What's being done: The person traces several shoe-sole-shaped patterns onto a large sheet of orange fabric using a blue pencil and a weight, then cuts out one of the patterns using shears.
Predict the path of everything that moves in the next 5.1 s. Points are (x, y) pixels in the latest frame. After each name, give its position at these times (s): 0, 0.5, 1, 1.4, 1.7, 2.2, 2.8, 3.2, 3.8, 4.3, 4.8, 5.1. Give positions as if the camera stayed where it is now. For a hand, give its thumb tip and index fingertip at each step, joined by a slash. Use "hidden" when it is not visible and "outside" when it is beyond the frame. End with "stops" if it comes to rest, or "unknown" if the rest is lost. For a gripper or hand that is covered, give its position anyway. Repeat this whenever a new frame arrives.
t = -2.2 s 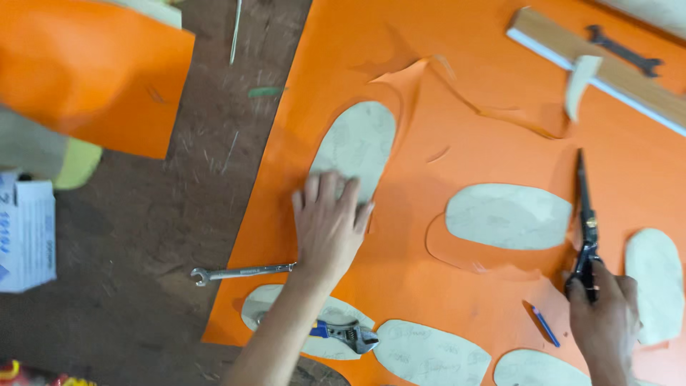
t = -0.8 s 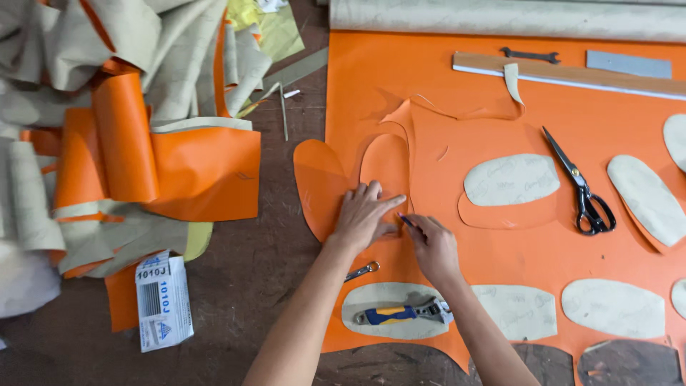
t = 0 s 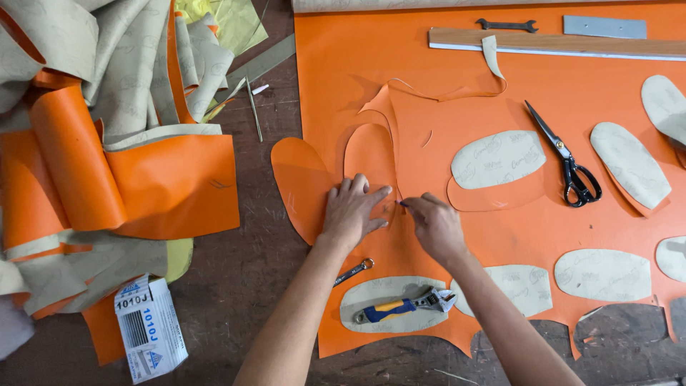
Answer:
blue pencil: (405, 205) (484, 232) (534, 283) (543, 295) (546, 315) (540, 308) (677, 242) (632, 232) outside outside stops
sole-shaped orange and grey cutout: (301, 188) (311, 179) (311, 180) (355, 173) (376, 180) (509, 198) (631, 79) stops
sole-shaped orange and grey cutout: (370, 169) (370, 169) (370, 169) (370, 169) (372, 156) (551, 206) outside stops
sole-shaped orange and grey cutout: (666, 107) (666, 107) (666, 107) (666, 107) (666, 107) (666, 107) (666, 107) (666, 107) (666, 107) outside (673, 259) (685, 344)
sole-shaped orange and grey cutout: hidden hidden outside outside outside outside outside outside outside outside (683, 233) (676, 265)
left hand: (384, 227)/(389, 190) (305, 188)/(260, 167) (295, 186)/(280, 171) (368, 167)/(354, 159) (364, 178)/(339, 138) (514, 180)/(524, 155) (515, 237)/(511, 224) (455, 324)/(447, 311) (583, 254)/(584, 242) (515, 250)/(522, 241) (665, 255)/(612, 235) outside/(652, 238)
right hand: (411, 212)/(401, 205) (485, 241)/(482, 225) (535, 292)/(537, 278) (547, 305)/(548, 293) (551, 317)/(554, 306) (546, 319)/(544, 304) (670, 257)/(669, 231) (617, 247)/(607, 236) outside outside outside outside

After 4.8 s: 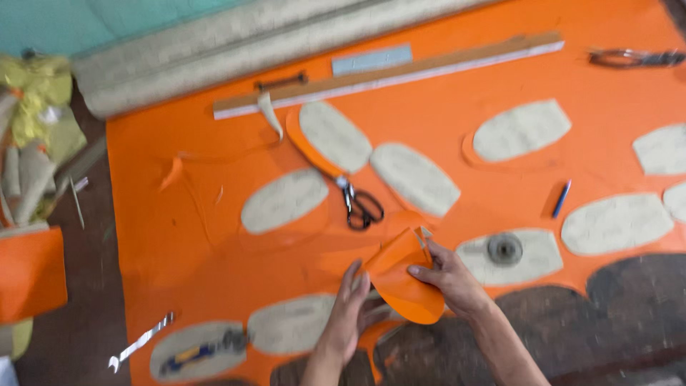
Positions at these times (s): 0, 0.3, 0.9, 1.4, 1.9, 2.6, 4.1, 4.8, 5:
blue pencil: (561, 199) (561, 199) (561, 199) (561, 199) (561, 199) (557, 203) (454, 251) (465, 236) (511, 214)
sole-shaped orange and grey cutout: (407, 281) (417, 364) (418, 370) (400, 311) (474, 309) (479, 197) (478, 215) stops
sole-shaped orange and grey cutout: (397, 257) (390, 288) (361, 294) (393, 366) (492, 314) (492, 199) (425, 213) stops
left hand: (362, 281)/(359, 267) (380, 296)/(371, 266) (337, 315)/(358, 292) (387, 321)/(392, 312) (478, 325)/(454, 274) (521, 233)/(497, 214) (449, 265)/(441, 233) (447, 264)/(438, 232) (444, 247)/(432, 212)
right hand: (408, 270)/(402, 249) (412, 348)/(404, 305) (434, 382)/(424, 370) (461, 288)/(434, 296) (497, 284)/(483, 261) (546, 205)/(565, 195) (461, 261)/(457, 254) (475, 243)/(465, 240) (518, 223)/(506, 212)

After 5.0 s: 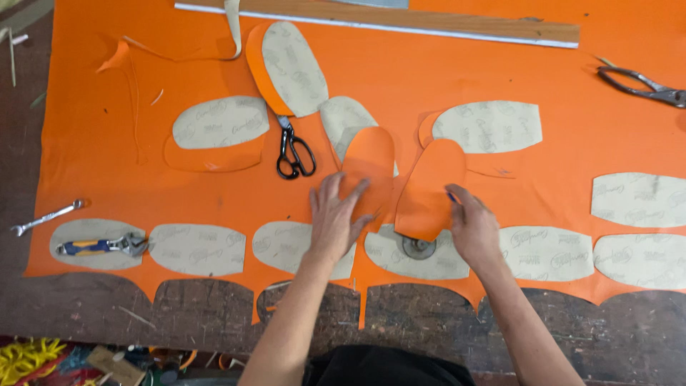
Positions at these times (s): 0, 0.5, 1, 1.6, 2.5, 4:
blue pencil: (451, 196) (484, 203) (477, 196) (543, 152) (563, 127) (382, 162)
sole-shaped orange and grey cutout: (349, 127) (349, 127) (349, 127) (349, 127) (349, 127) (361, 138)
sole-shaped orange and grey cutout: (431, 189) (431, 189) (432, 174) (388, 61) (388, 61) hidden
sole-shaped orange and grey cutout: (368, 174) (387, 161) (448, 183) (397, 67) stops
sole-shaped orange and grey cutout: (487, 127) (487, 127) (487, 127) (487, 127) (507, 111) (471, 144)
left hand: (369, 215)/(366, 176) (398, 186)/(383, 156) (448, 180)/(417, 161) (390, 104)/(380, 91) (404, 163)/(406, 147) (354, 197)/(344, 175)
right hand: (457, 208)/(451, 193) (464, 196)/(475, 200) (461, 198)/(470, 193) (527, 162)/(524, 147) (561, 125)/(554, 144) (372, 183)/(374, 166)

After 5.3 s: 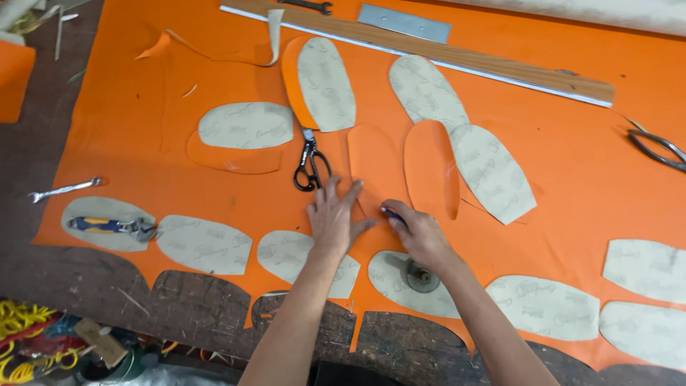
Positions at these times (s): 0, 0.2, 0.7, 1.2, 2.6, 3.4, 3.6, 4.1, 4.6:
blue pencil: (393, 214) (373, 212) (372, 206) (374, 211) (442, 172) (499, 210) (506, 217) (491, 274) (330, 283)
sole-shaped orange and grey cutout: (245, 125) (245, 125) (245, 125) (245, 125) (245, 125) (245, 125) (232, 123) (204, 156) (164, 170)
sole-shaped orange and grey cutout: (235, 157) (235, 157) (235, 157) (235, 157) (235, 157) (235, 157) (235, 157) (157, 148) (170, 166)
sole-shaped orange and grey cutout: (432, 169) (432, 169) (432, 169) (432, 169) (423, 156) (334, 63) (332, 50) stops
sole-shaped orange and grey cutout: (375, 169) (375, 169) (375, 169) (375, 169) (374, 172) (332, 73) (336, 17) stops
left hand: (373, 225)/(358, 181) (372, 227)/(358, 182) (373, 230)/(357, 183) (374, 228)/(357, 182) (361, 169)/(341, 162) (328, 81)/(298, 54) (276, 114)/(256, 87) (215, 202)/(204, 174) (128, 186)/(129, 179)
right hand: (390, 217)/(386, 201) (377, 215)/(373, 209) (379, 210)/(371, 207) (385, 218)/(375, 211) (422, 189)/(426, 185) (473, 216)/(481, 207) (480, 221)/(490, 211) (466, 272)/(475, 263) (312, 284)/(321, 271)

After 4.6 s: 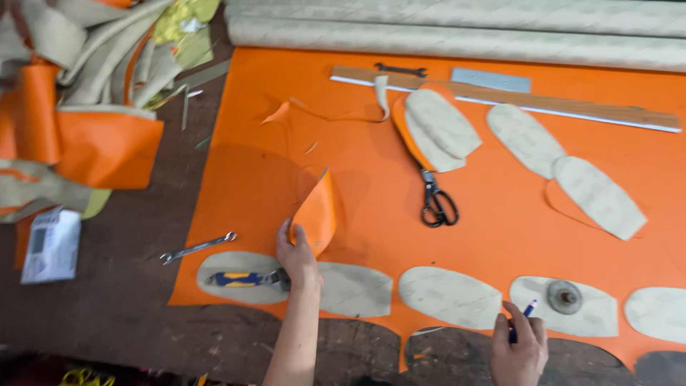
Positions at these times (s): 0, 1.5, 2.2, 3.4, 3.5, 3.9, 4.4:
blue pencil: (524, 316) (496, 287) (474, 225) (487, 65) (484, 63) (469, 77) (386, 148)
sole-shaped orange and grey cutout: (314, 214) (328, 199) (350, 196) (353, 184) (352, 185) (337, 183) (338, 193)
sole-shaped orange and grey cutout: (444, 123) (444, 123) (444, 123) (449, 80) (445, 80) (443, 91) (360, 164)
sole-shaped orange and grey cutout: (445, 99) (445, 99) (445, 99) (465, 63) (462, 64) (436, 95) (340, 180)
left hand: (303, 228)/(296, 222) (338, 201)/(315, 169) (344, 195)/(325, 170) (344, 185)/(324, 163) (343, 186)/(324, 164) (328, 183)/(308, 163) (319, 172)/(315, 164)
right hand: (502, 318)/(507, 305) (477, 292)/(479, 281) (463, 240)/(461, 231) (436, 98)/(473, 79) (433, 94)/(470, 75) (452, 88)/(460, 90) (363, 157)/(378, 157)

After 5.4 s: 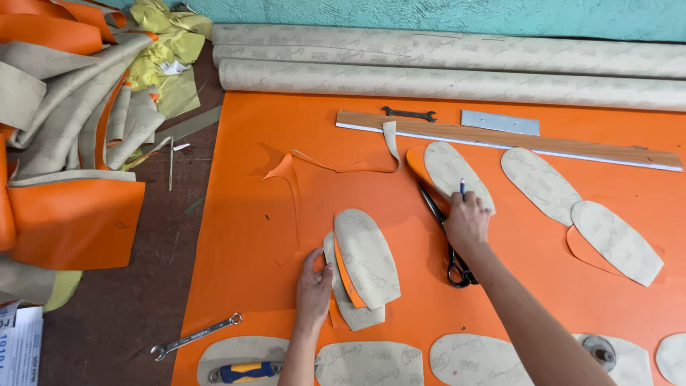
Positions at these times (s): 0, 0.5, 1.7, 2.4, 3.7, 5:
blue pencil: (462, 190) (388, 267) (533, 269) (539, 268) (474, 208) hidden
sole-shaped orange and grey cutout: (457, 178) (393, 257) (502, 269) (505, 277) (470, 205) (421, 222)
sole-shaped orange and grey cutout: (427, 177) (365, 244) (470, 274) (473, 282) (501, 228) (399, 219)
sole-shaped orange and grey cutout: (352, 287) (354, 289) (385, 262) stops
sole-shaped orange and grey cutout: (337, 311) (342, 314) hidden hidden (302, 132) (302, 132)
sole-shaped orange and grey cutout: (368, 257) (368, 257) (322, 244) (263, 235) stops
sole-shaped orange and grey cutout: (347, 273) (347, 273) (334, 223) (273, 201) (273, 260) hidden
sole-shaped orange and grey cutout: (617, 242) (617, 242) (617, 242) (617, 242) (617, 242) (643, 227)
left hand: (330, 264)/(323, 249) (335, 258)/(329, 249) (298, 210)/(295, 184) (279, 210)/(273, 202) (329, 233)/(321, 213) (558, 313)/(557, 303)
right hand: (457, 215)/(457, 202) (386, 296)/(385, 287) (512, 285)/(519, 289) (518, 284)/(529, 282) (454, 242)/(454, 231) (655, 247)/(673, 219)

